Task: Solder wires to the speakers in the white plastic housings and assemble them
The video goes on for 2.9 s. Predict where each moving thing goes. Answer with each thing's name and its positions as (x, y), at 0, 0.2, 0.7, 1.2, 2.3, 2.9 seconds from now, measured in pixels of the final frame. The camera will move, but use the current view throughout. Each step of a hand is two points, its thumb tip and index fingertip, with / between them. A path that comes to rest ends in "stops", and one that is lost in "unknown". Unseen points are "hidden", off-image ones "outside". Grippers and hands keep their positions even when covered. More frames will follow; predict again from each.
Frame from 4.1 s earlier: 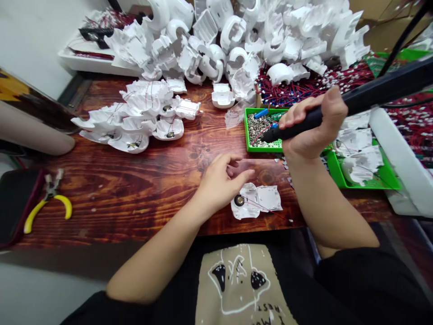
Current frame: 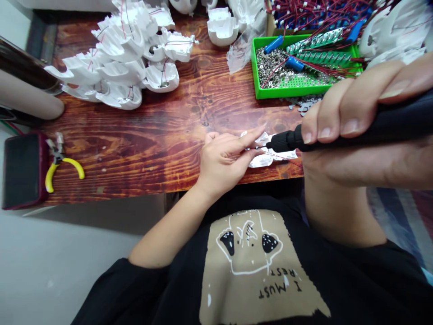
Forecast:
black electric screwdriver: (362, 125) (364, 123) (339, 130) (319, 134) (309, 136) (320, 95)
white plastic housing with speaker: (271, 153) (271, 153) (271, 153) (263, 148) stops
left hand: (260, 151)/(269, 131) (261, 150)/(265, 126) (266, 184)/(247, 118) (266, 176)/(249, 127) (266, 176)/(250, 129) (264, 173)/(245, 127)

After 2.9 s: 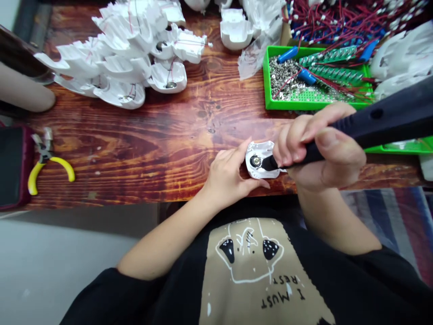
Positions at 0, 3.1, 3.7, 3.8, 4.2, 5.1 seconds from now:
black electric screwdriver: (359, 128) outside outside outside hidden outside
white plastic housing with speaker: (268, 160) hidden hidden hidden hidden (98, 2)
white plastic housing with speaker: hidden outside outside outside (414, 8) (279, 166)
left hand: (271, 188)/(255, 139) outside outside outside outside (264, 162)/(259, 146)
right hand: (317, 137)/(320, 145) outside unknown

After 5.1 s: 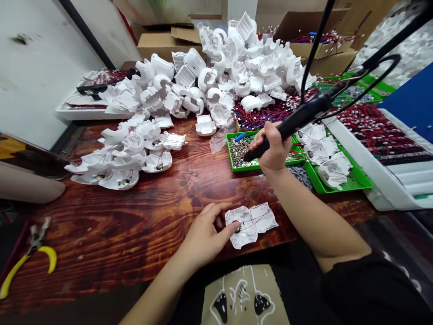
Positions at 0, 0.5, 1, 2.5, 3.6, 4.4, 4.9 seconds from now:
black electric screwdriver: (292, 124) (285, 125) (300, 126) (280, 190) (286, 217) (276, 219) (267, 219)
left hand: (237, 222)/(233, 205) (249, 245)/(237, 203) (253, 256)/(234, 201) (233, 196)/(231, 194) (254, 266)/(230, 207) (250, 252)/(235, 212) (248, 249)/(236, 214)
right hand: (268, 123)/(267, 135) (260, 127)/(261, 138) (281, 121)/(275, 137) (294, 173)/(276, 189) (295, 203)/(280, 214) (280, 207)/(271, 215) (251, 212)/(259, 216)

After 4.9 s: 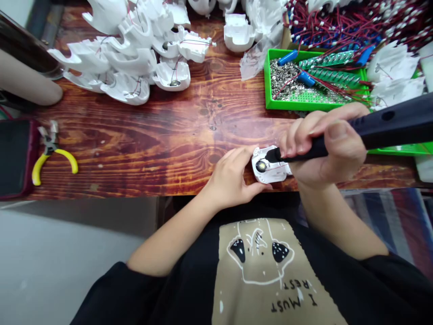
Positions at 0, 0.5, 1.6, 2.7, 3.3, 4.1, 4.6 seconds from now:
black electric screwdriver: (359, 134) (348, 123) outside outside outside outside outside
white plastic housing with speaker: (273, 164) (272, 165) (281, 165) stops
left hand: (270, 186)/(265, 150) (270, 188)/(264, 150) (271, 190)/(264, 146) (277, 202)/(264, 143) (281, 137)/(264, 119) (269, 141)/(253, 108) (273, 148)/(257, 112)
right hand: (334, 122)/(329, 138) (309, 148)/(307, 142) outside/(356, 26) outside/(355, 29) unknown

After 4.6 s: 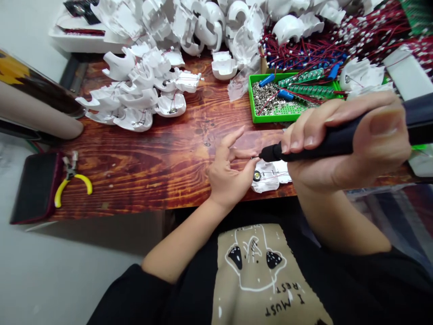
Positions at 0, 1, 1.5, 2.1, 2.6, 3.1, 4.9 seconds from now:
black electric screwdriver: (348, 138) (326, 169) (318, 170) (310, 157) (310, 161) (342, 162) outside
left hand: (260, 158)/(241, 130) (271, 197)/(257, 161) (271, 197)/(257, 160) (273, 201)/(256, 161) (269, 195)/(255, 160) (267, 194)/(254, 159) (251, 79)/(206, 36)
right hand: (388, 101)/(347, 133) (343, 156)/(323, 168) (331, 157)/(316, 158) (299, 155)/(302, 164) (304, 176)/(296, 165) (376, 160)/(344, 154) unknown

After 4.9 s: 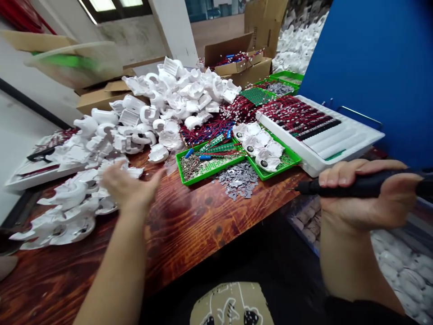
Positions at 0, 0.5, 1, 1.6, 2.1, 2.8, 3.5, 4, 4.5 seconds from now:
black electric screwdriver: (369, 185) (404, 191) (398, 199) (306, 161) (202, 141) (197, 147) (166, 185) (165, 193) (164, 195)
white plastic housing with speaker: (269, 158) (269, 158) (271, 156) (199, 196) (193, 225) stops
left hand: (165, 169)/(123, 161) (282, 169)/(257, 157) (268, 158)/(259, 157) (184, 197)/(182, 199) (183, 230)/(180, 221) (178, 224)/(174, 216) (188, 203)/(185, 203) (185, 204)/(183, 202) (182, 204)/(180, 201)
right hand: (415, 176)/(366, 174) (426, 193)/(382, 179) (408, 196)/(371, 185) (292, 153)/(283, 162) (184, 148)/(192, 154) (181, 147)/(191, 155) (156, 181)/(174, 186) (155, 188)/(174, 190) (148, 190)/(179, 193)

